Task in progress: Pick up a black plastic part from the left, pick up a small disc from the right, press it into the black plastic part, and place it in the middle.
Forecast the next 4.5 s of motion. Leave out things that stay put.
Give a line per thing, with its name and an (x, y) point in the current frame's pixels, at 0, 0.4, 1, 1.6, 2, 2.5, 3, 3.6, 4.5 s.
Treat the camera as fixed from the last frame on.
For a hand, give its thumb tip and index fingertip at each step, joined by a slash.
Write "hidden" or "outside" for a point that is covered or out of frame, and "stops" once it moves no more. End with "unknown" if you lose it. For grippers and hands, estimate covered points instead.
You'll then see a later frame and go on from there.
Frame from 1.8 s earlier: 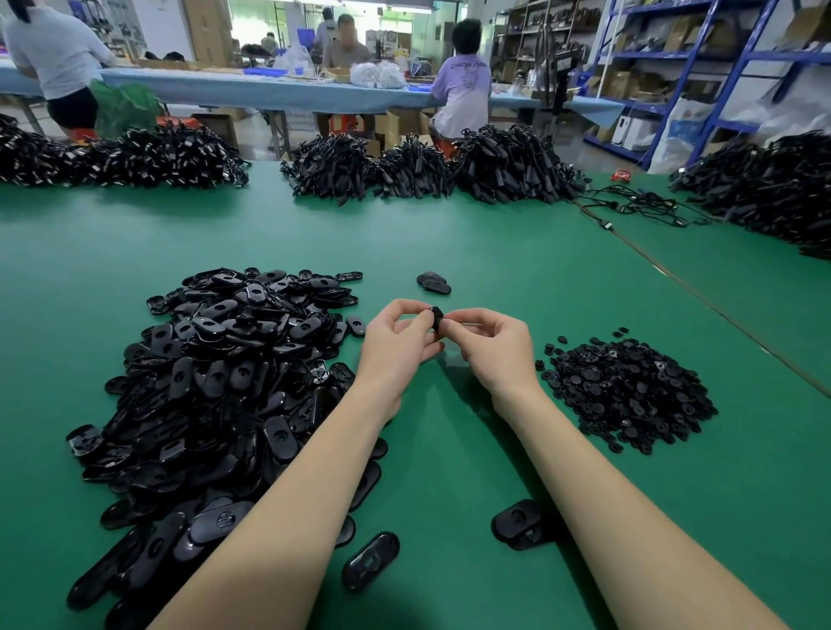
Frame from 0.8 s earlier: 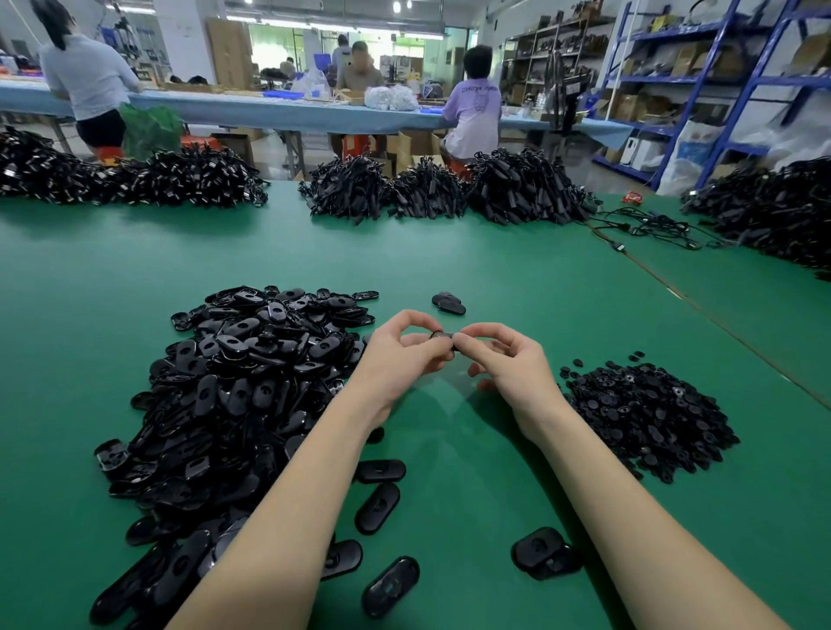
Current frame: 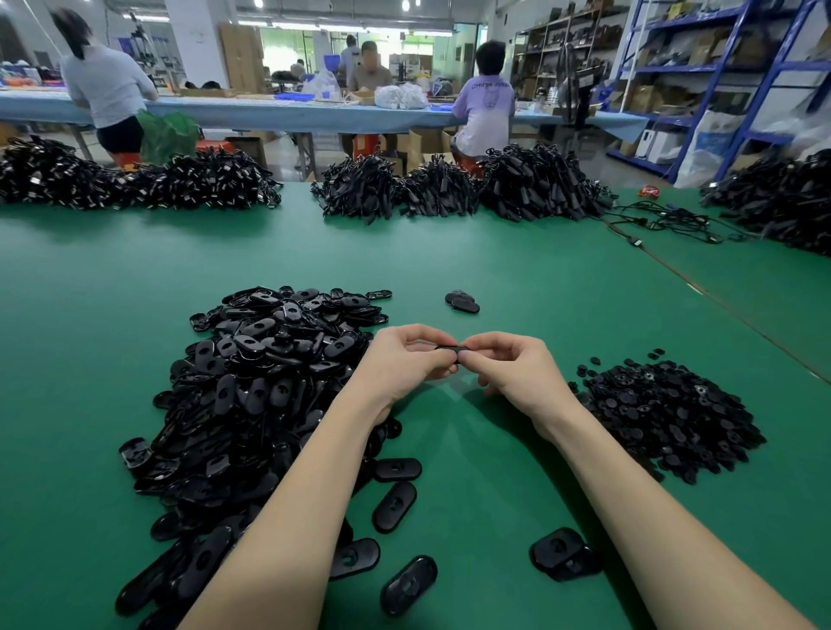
left hand: (452, 361)/(453, 350) (451, 369)/(452, 355) (450, 370)/(452, 358) (451, 369)/(454, 359) (452, 370)/(455, 360) (452, 372)/(454, 362) (452, 371)/(456, 361) (453, 372)/(459, 361) (455, 376)/(461, 364)
right hand: (459, 354)/(462, 350) (459, 359)/(463, 355) (457, 360)/(463, 360) (457, 363)/(466, 361) (459, 363)/(466, 362) (458, 366)/(467, 364) stops

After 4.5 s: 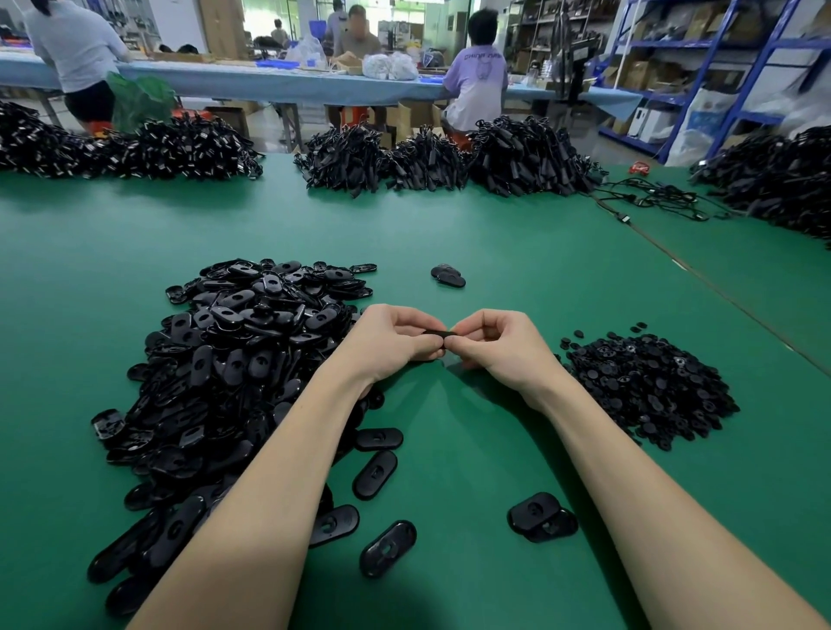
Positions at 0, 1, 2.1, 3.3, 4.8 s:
black oval plastic part: (439, 334) (442, 334) (439, 330) (446, 275) (446, 275)
left hand: (439, 349)/(445, 337) (440, 348)/(445, 336) (442, 333)/(433, 322) (390, 263)/(405, 276) (471, 334)/(475, 322)
right hand: (445, 342)/(455, 340) (450, 343)/(458, 340) (447, 341)/(448, 325) (416, 328)/(415, 335) (533, 324)/(528, 328)

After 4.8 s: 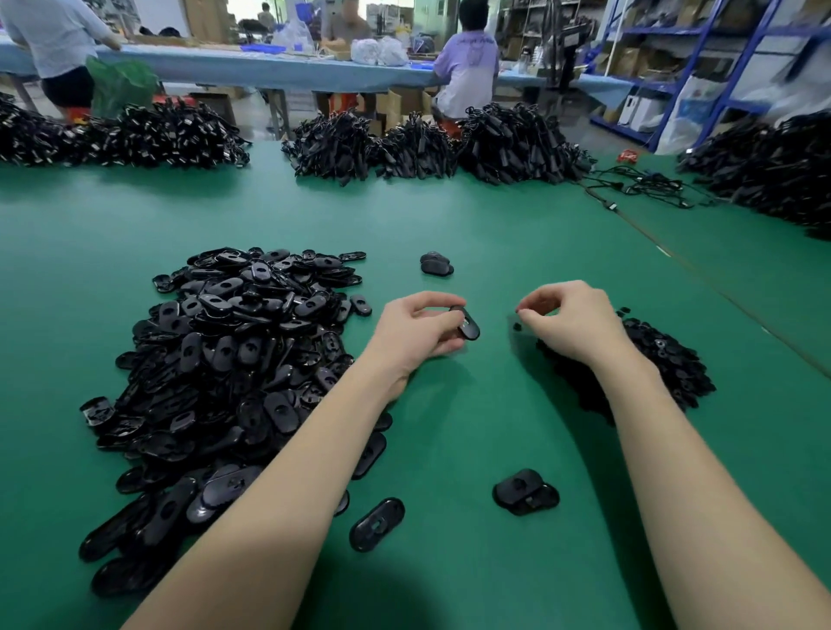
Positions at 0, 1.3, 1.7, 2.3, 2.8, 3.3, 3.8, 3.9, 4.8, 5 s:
black oval plastic part: (465, 323) (447, 310) (446, 311) (446, 311) (447, 316) stops
small black disc: (518, 313) (452, 310) hidden hidden hidden hidden hidden hidden hidden hidden
left hand: (461, 320)/(465, 308) (437, 314)/(437, 303) (442, 316)/(441, 306) (445, 318)/(444, 308) (442, 319)/(449, 307) (442, 316)/(448, 305) (449, 323)/(451, 312) stops
right hand: (522, 310)/(517, 314) (458, 309)/(467, 303) (453, 309)/(469, 305) (450, 310)/(458, 308) (449, 304)/(452, 305) (456, 314)/(459, 315) (454, 317)/(459, 315) (453, 320)/(458, 317) (455, 327)/(464, 324) (455, 327)/(465, 325)

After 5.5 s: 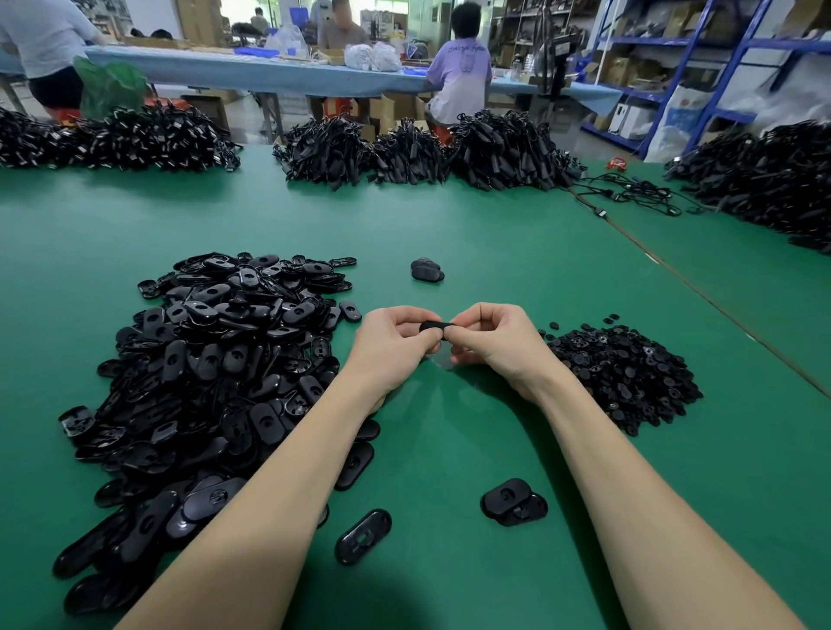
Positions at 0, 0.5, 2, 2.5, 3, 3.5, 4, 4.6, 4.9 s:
black oval plastic part: (436, 326) (436, 324) (439, 327) (440, 329) (431, 320) (428, 271) stops
black oval plastic part: (351, 310) (351, 310) (351, 310) (351, 310) (351, 310) (351, 310) (351, 310) (368, 300) (438, 295)
left hand: (435, 334)/(439, 324) (436, 334)/(438, 324) (439, 337)/(443, 325) (441, 338)/(442, 326) (431, 323)/(422, 310) (425, 312)/(420, 312) (437, 328)/(440, 324) (439, 327)/(439, 321) (439, 327)/(428, 321)
right hand: (444, 335)/(455, 332) (444, 332)/(454, 330) (447, 335)/(460, 330) (447, 338)/(460, 332) (440, 331)/(438, 315) (438, 279)/(433, 266) (409, 278)/(406, 277) (367, 301)/(376, 294) (441, 285)/(450, 284)

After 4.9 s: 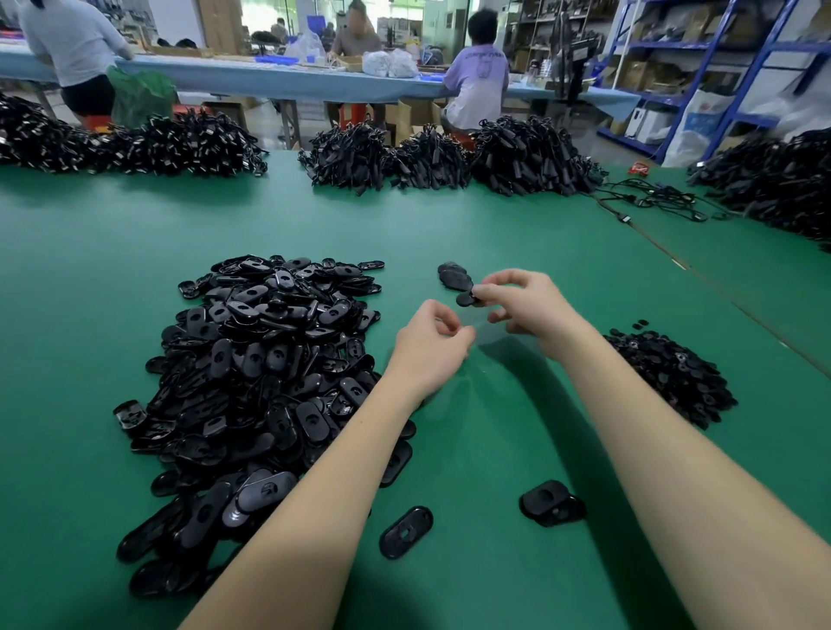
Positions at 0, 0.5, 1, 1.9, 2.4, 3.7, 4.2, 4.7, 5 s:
black oval plastic part: (471, 299) (473, 326) (477, 333) (472, 321) stops
small black disc: hidden hidden hidden (489, 313) (482, 314) (473, 317) hidden hidden hidden
right hand: (473, 289)/(482, 288) (486, 312)/(487, 319) (557, 342)/(552, 343) (494, 314)/(494, 312) (484, 319)/(479, 308) (474, 318)/(482, 317) stops

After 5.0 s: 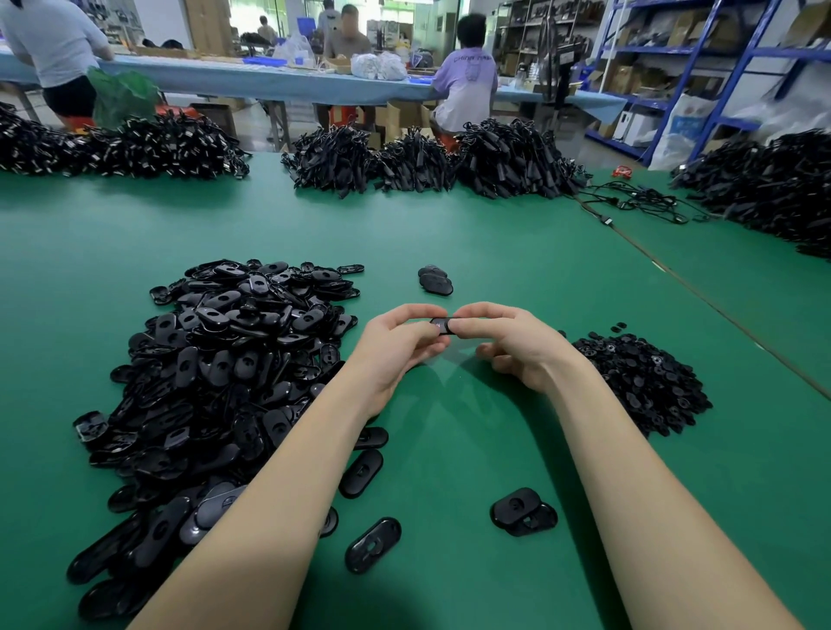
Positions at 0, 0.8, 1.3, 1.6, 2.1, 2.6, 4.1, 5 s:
left hand: (436, 334)/(445, 318) (443, 335)/(440, 324) (444, 338)/(442, 330) (443, 341)/(441, 332) (438, 337)/(438, 327) (428, 318)/(423, 315) (435, 328)/(442, 328) (431, 326)/(443, 315)
right hand: (445, 327)/(453, 321) (443, 328)/(447, 327) (446, 331)/(455, 329) (448, 335)/(457, 333) (446, 331)/(450, 325) (441, 332)/(443, 318) (362, 312)/(355, 303) (342, 328)/(350, 322)

